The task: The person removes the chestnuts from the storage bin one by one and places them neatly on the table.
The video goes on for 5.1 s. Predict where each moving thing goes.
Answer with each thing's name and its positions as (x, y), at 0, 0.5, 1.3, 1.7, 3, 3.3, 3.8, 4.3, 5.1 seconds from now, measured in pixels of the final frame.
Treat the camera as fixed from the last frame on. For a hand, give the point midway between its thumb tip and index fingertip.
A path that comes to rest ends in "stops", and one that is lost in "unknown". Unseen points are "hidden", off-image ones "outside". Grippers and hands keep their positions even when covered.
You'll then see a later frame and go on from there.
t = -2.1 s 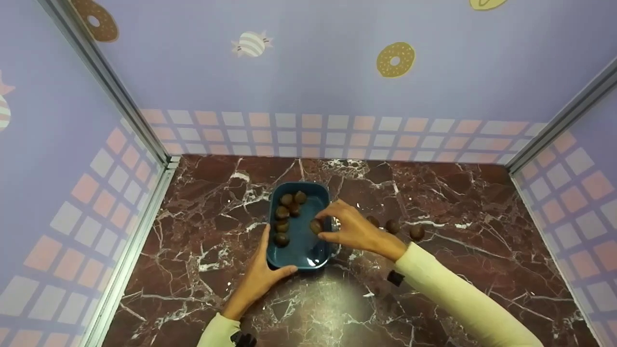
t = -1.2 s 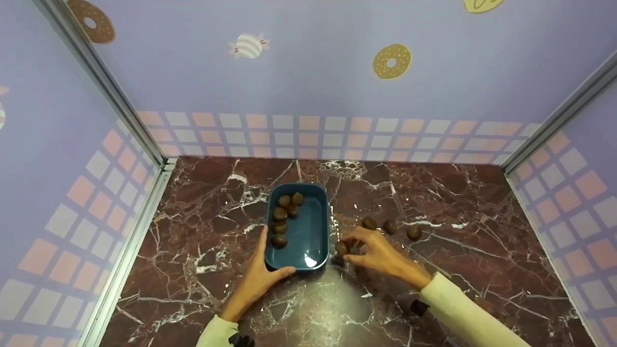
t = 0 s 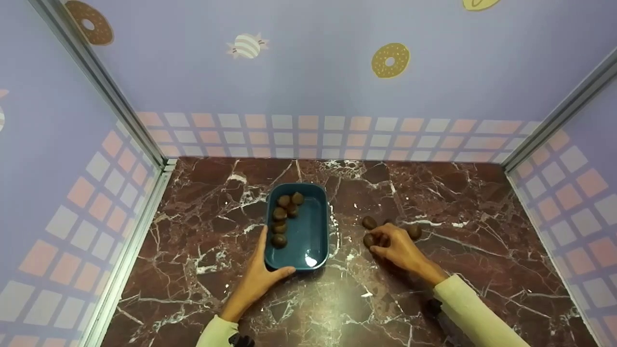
right hand: (367, 239) (367, 236) (336, 222) (326, 223) (295, 232) (290, 235) (281, 238) stops

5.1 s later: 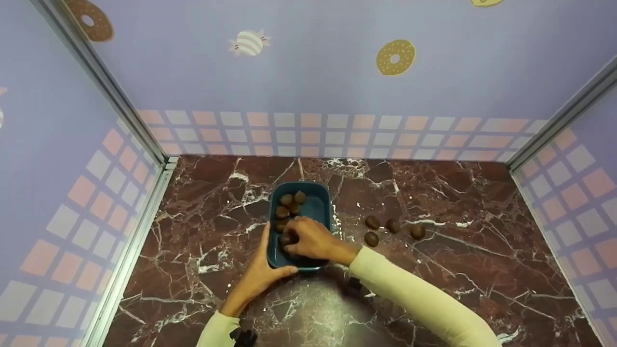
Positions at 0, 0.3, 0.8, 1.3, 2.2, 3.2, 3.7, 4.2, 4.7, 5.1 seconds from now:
brown chestnut: (286, 238) (290, 238) (300, 239) (317, 237) (350, 234) (384, 241) (390, 245) stops
right hand: (283, 238) (286, 237) (297, 238) (314, 238) (345, 234) (379, 239) (387, 242) (389, 239) (385, 219) (363, 211)

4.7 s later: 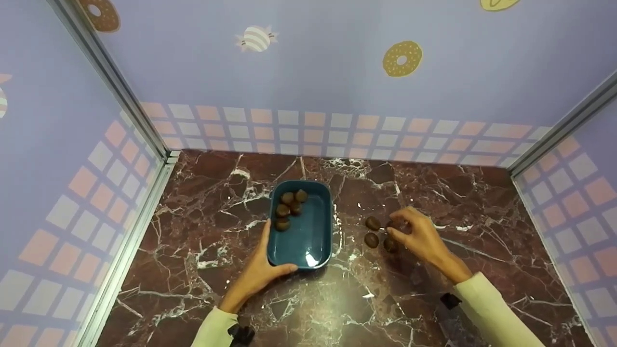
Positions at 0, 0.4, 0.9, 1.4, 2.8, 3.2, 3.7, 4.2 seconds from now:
brown chestnut: (295, 208) (295, 208) (295, 208) (295, 208) (295, 208) (294, 209) (296, 214) (301, 220)
right hand: (385, 221) (364, 212) (344, 212) (325, 212) (293, 202) (290, 207) (291, 215) (295, 218)

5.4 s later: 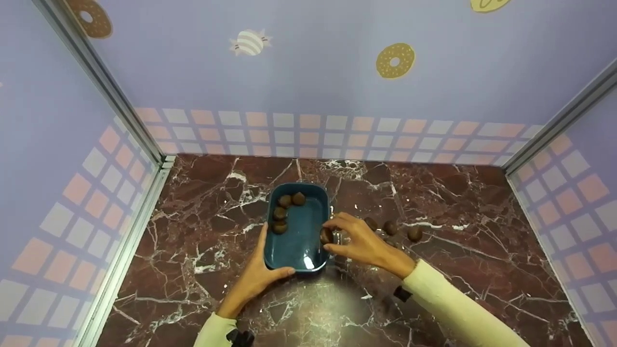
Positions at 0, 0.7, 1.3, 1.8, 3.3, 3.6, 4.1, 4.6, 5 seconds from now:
brown chestnut: (326, 236) (353, 236) (369, 236) (382, 239) (407, 248) (413, 249) stops
right hand: (321, 234) (348, 235) (364, 233) (376, 238) (403, 244) (407, 244) (413, 245) stops

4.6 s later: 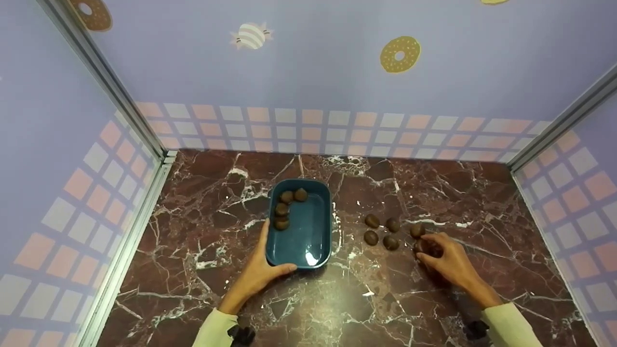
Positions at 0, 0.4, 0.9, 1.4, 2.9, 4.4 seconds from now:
right hand: (415, 242) (416, 242) (419, 241) (414, 231) (352, 211) (303, 215)

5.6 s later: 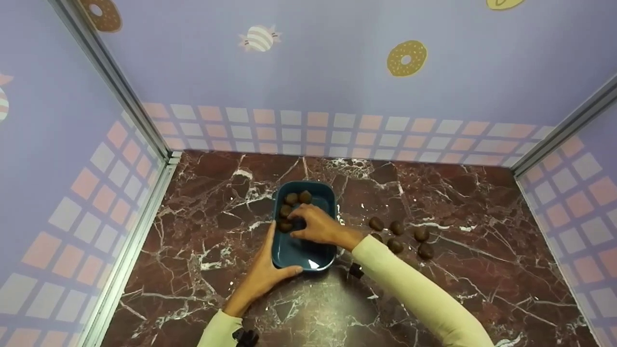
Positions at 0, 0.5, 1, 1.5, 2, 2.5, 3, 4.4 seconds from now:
brown chestnut: (284, 225) (285, 234) (286, 237) (296, 233) (308, 234) (329, 234) (351, 239) (379, 263)
right hand: (287, 223) (283, 233) (282, 236) (290, 229) (303, 231) (324, 233) (344, 237) (374, 259)

